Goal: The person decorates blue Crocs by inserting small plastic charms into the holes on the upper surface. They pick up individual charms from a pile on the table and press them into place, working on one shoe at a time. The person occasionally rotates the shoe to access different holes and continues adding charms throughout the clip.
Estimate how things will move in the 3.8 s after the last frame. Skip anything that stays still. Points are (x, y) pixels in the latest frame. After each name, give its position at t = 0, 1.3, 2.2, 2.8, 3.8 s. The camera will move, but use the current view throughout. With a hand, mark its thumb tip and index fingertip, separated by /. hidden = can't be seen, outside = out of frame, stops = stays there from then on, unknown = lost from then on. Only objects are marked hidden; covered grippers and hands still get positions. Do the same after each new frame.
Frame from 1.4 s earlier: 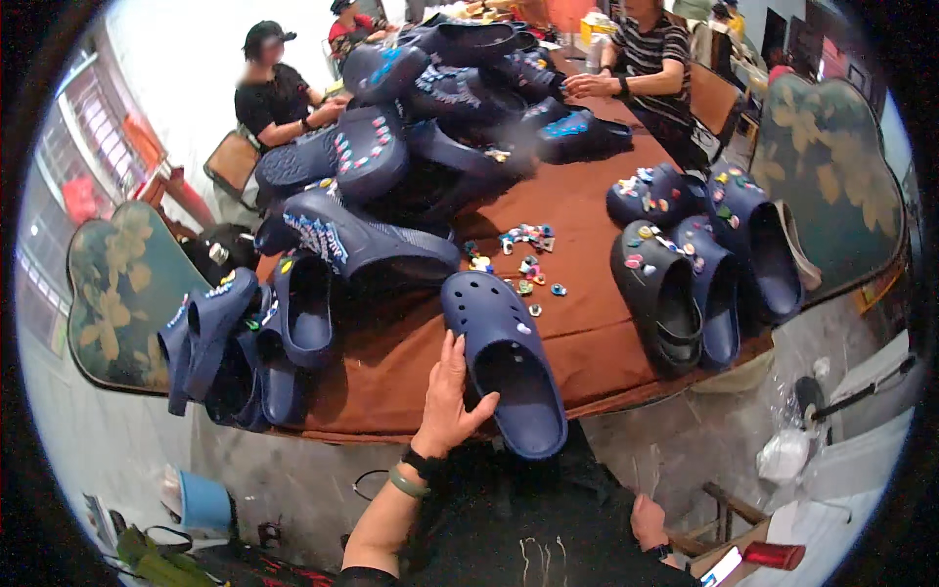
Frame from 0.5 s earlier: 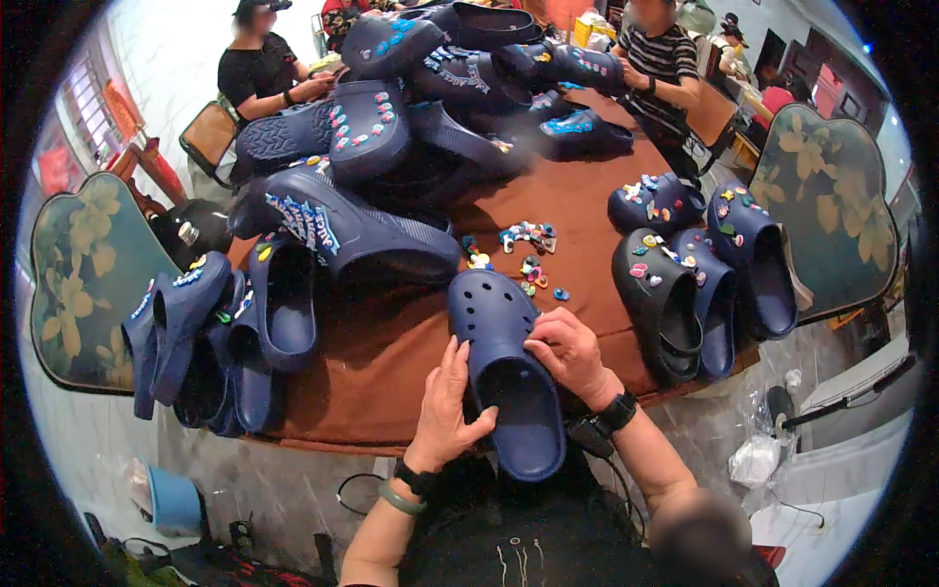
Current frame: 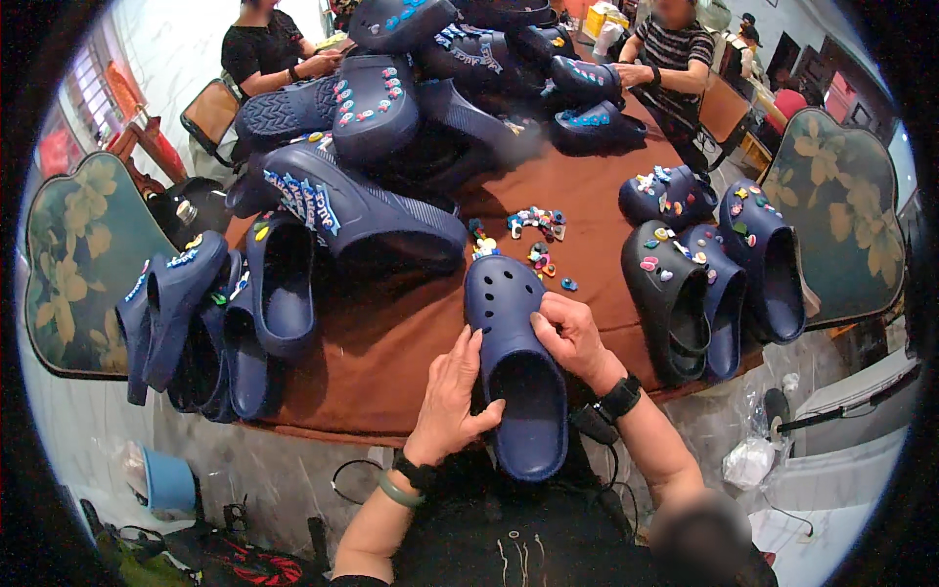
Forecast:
navy clog: (515, 362) (514, 363) (513, 362) (536, 356) (534, 356)
small pale lavender charm: hidden (578, 285) (554, 288) hidden hidden
left hand: (501, 405)/(478, 332) (492, 407)/(468, 333) (491, 412)/(467, 337) (463, 321)/(468, 303) (473, 269)/(475, 254)
right hand: (529, 320)/(547, 326) (564, 289)/(572, 277) (544, 245)/(554, 247) (543, 234)/(537, 236) (521, 271)/(519, 261)

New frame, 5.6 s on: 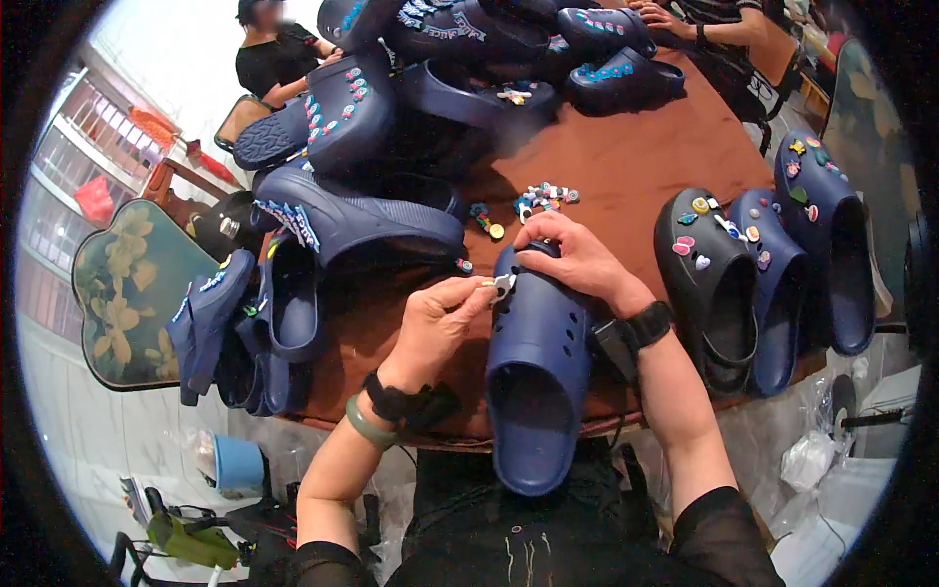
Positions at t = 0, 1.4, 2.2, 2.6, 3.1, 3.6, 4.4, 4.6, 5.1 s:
navy clog: (537, 364) (542, 367) (553, 391) stops
white and blue bunny charm: (503, 283) (511, 312) (506, 320) (501, 349) (494, 333) (524, 336) stops
pink and teal lollipop charm: (464, 266) (464, 266) (464, 266) (464, 266) (464, 266) (464, 266) (464, 266) (474, 269) (501, 276)
left hand: (490, 293)/(500, 291) (514, 311)/(495, 326) (510, 339)/(506, 333) (483, 363)/(492, 348) (488, 350)/(493, 328) (502, 360)/(515, 337) (466, 284)/(469, 266) (464, 272)/(462, 271) (496, 283)/(505, 279)
right hand: (522, 261)/(522, 249) (525, 263)/(525, 254) (521, 305)/(516, 292) (513, 305)/(511, 294) (511, 305)/(509, 294) (508, 306)/(504, 293) (522, 298)/(516, 283) (518, 297)/(514, 282) (532, 237)/(537, 239)

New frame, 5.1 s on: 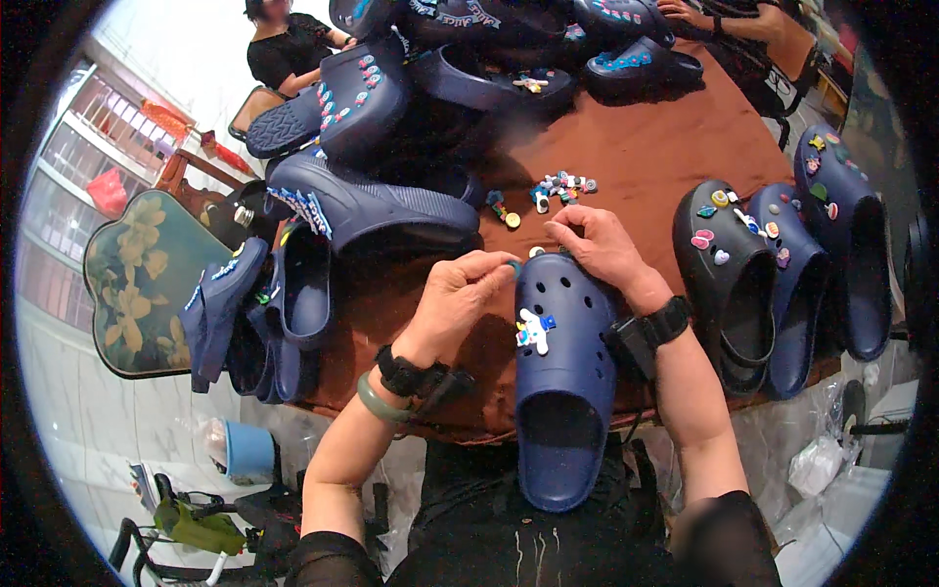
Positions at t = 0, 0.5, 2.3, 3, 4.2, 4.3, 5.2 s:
pink and teal lollipop charm: (515, 267) (536, 297) (532, 288) stops
round yellow charm: (512, 219) (512, 219) hidden (557, 288) (565, 289) stops
left hand: (509, 274)/(519, 270) (517, 312)/(541, 285) (512, 225)/(516, 215) (559, 291)/(557, 291) (568, 291)/(567, 260) (571, 278)/(566, 263) (532, 220)/(527, 208)
right hand: (547, 227)/(552, 230) (543, 237)/(548, 237) (576, 200)/(580, 209) (568, 202)/(573, 210) (564, 216)/(570, 216) (568, 211)/(573, 211) (569, 200)/(575, 207)

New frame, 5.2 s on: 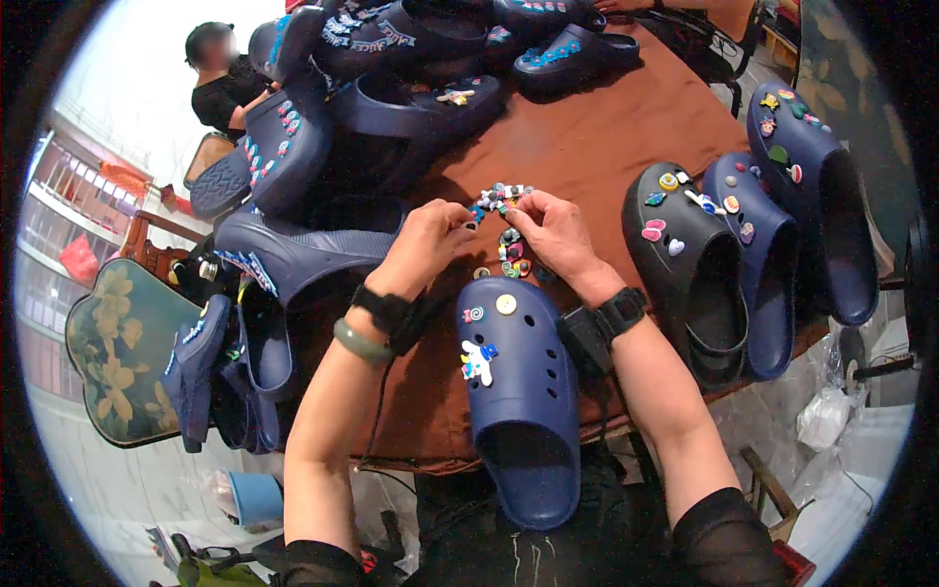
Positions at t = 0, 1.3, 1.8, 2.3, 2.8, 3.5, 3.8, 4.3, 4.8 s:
navy clog: (519, 399) (519, 399) (519, 399) (519, 399) (519, 399) (519, 399) (519, 399) (529, 418) (521, 406)
white oblong charm: (472, 223) (535, 321) stops
cream flower charm: hidden hidden hidden (504, 254) (519, 282) (545, 332) (558, 358) (555, 355) (580, 347)
left hand: (472, 238)/(466, 226) (526, 343)/(532, 334) (503, 242)/(504, 232) (503, 253)/(506, 232) (521, 340)/(541, 328) (553, 464)/(555, 384) (526, 444)/(558, 375) (522, 406)/(563, 364) (513, 409)/(485, 328)
right hand: (507, 210)/(516, 216) (533, 200)/(538, 205) (521, 212)/(528, 215) (522, 209)/(530, 209) (519, 207)/(527, 207) (522, 212)/(526, 212) (526, 209)/(531, 208) (568, 365)/(561, 346) (584, 354)/(587, 339)

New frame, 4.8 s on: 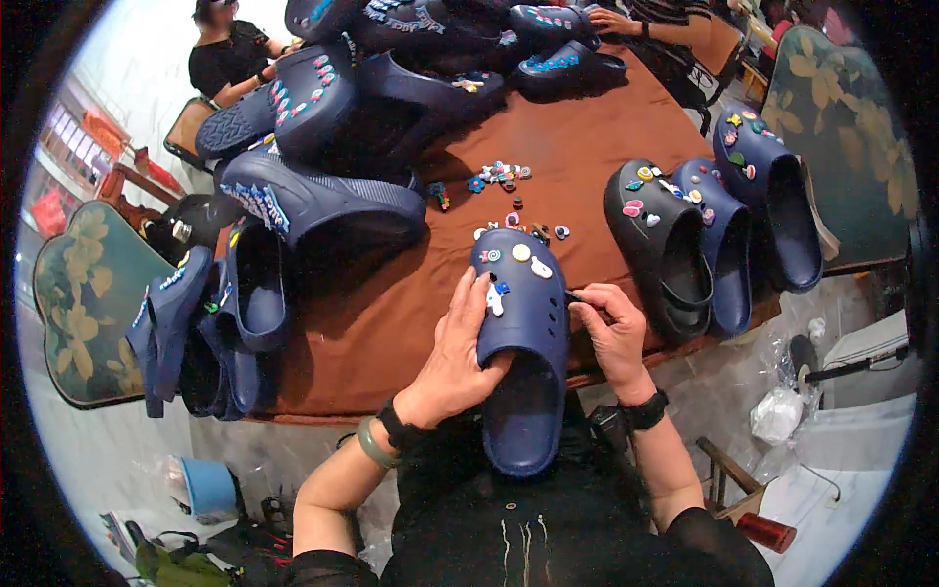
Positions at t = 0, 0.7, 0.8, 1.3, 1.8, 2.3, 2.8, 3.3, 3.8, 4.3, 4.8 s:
navy clog: (519, 349) (523, 347) (523, 347) (525, 346) (520, 347) (519, 349) (517, 347) (517, 347) (533, 339) (721, 214) (720, 203)
small pale lavender charm: (562, 232) (562, 232) (562, 232) (569, 229) (581, 288) (560, 334) (550, 339) (551, 337) (572, 318) hidden hidden
left hand: (506, 358)/(488, 276) (520, 379)/(483, 291) (521, 380)/(483, 292) (509, 367)/(478, 292) (496, 368)/(474, 295) (499, 371)/(474, 296) (510, 373)/(474, 298) (507, 373)/(474, 300) (507, 378)/(483, 306) (526, 373)/(517, 335) (527, 367)/(520, 336)
right hand: (571, 308)/(574, 295) (591, 327)/(561, 309) (589, 328)/(561, 311) (572, 235)/(570, 219) (582, 285)/(575, 280) (559, 332)/(561, 326) (558, 366)/(554, 340) (538, 388)/(556, 338) (578, 370)/(592, 318) (760, 213)/(762, 185) (757, 214)/(772, 171)

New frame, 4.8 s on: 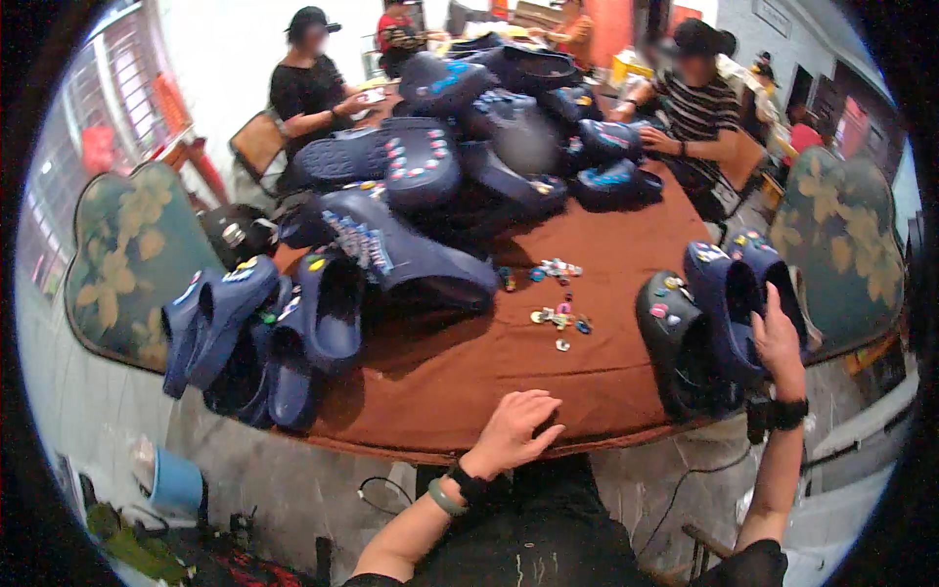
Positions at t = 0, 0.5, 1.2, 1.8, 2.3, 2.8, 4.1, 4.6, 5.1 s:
navy clog with yellow charms: (232, 316) (232, 316) (232, 316) (217, 322) (228, 315) (473, 408) (523, 411) stops
blue and white lettering charm: hidden hidden hidden hidden hidden (507, 447) hidden (545, 365) (545, 315)
left hand: (558, 429)/(557, 402) (560, 426)/(559, 404) (555, 416)/(558, 405) (173, 389)/(173, 373) (194, 378)/(198, 382) (354, 487)/(362, 431) (515, 384)/(514, 371) (505, 378)/(513, 374) (507, 373)/(512, 363)
right hand: (755, 316)/(770, 281) (764, 308)/(757, 317) (753, 366)/(766, 334) (729, 358)/(747, 331) (684, 393)/(695, 377) (558, 458)/(571, 398) (546, 380)/(547, 374) (536, 372)/(549, 385) (539, 336)/(543, 320)

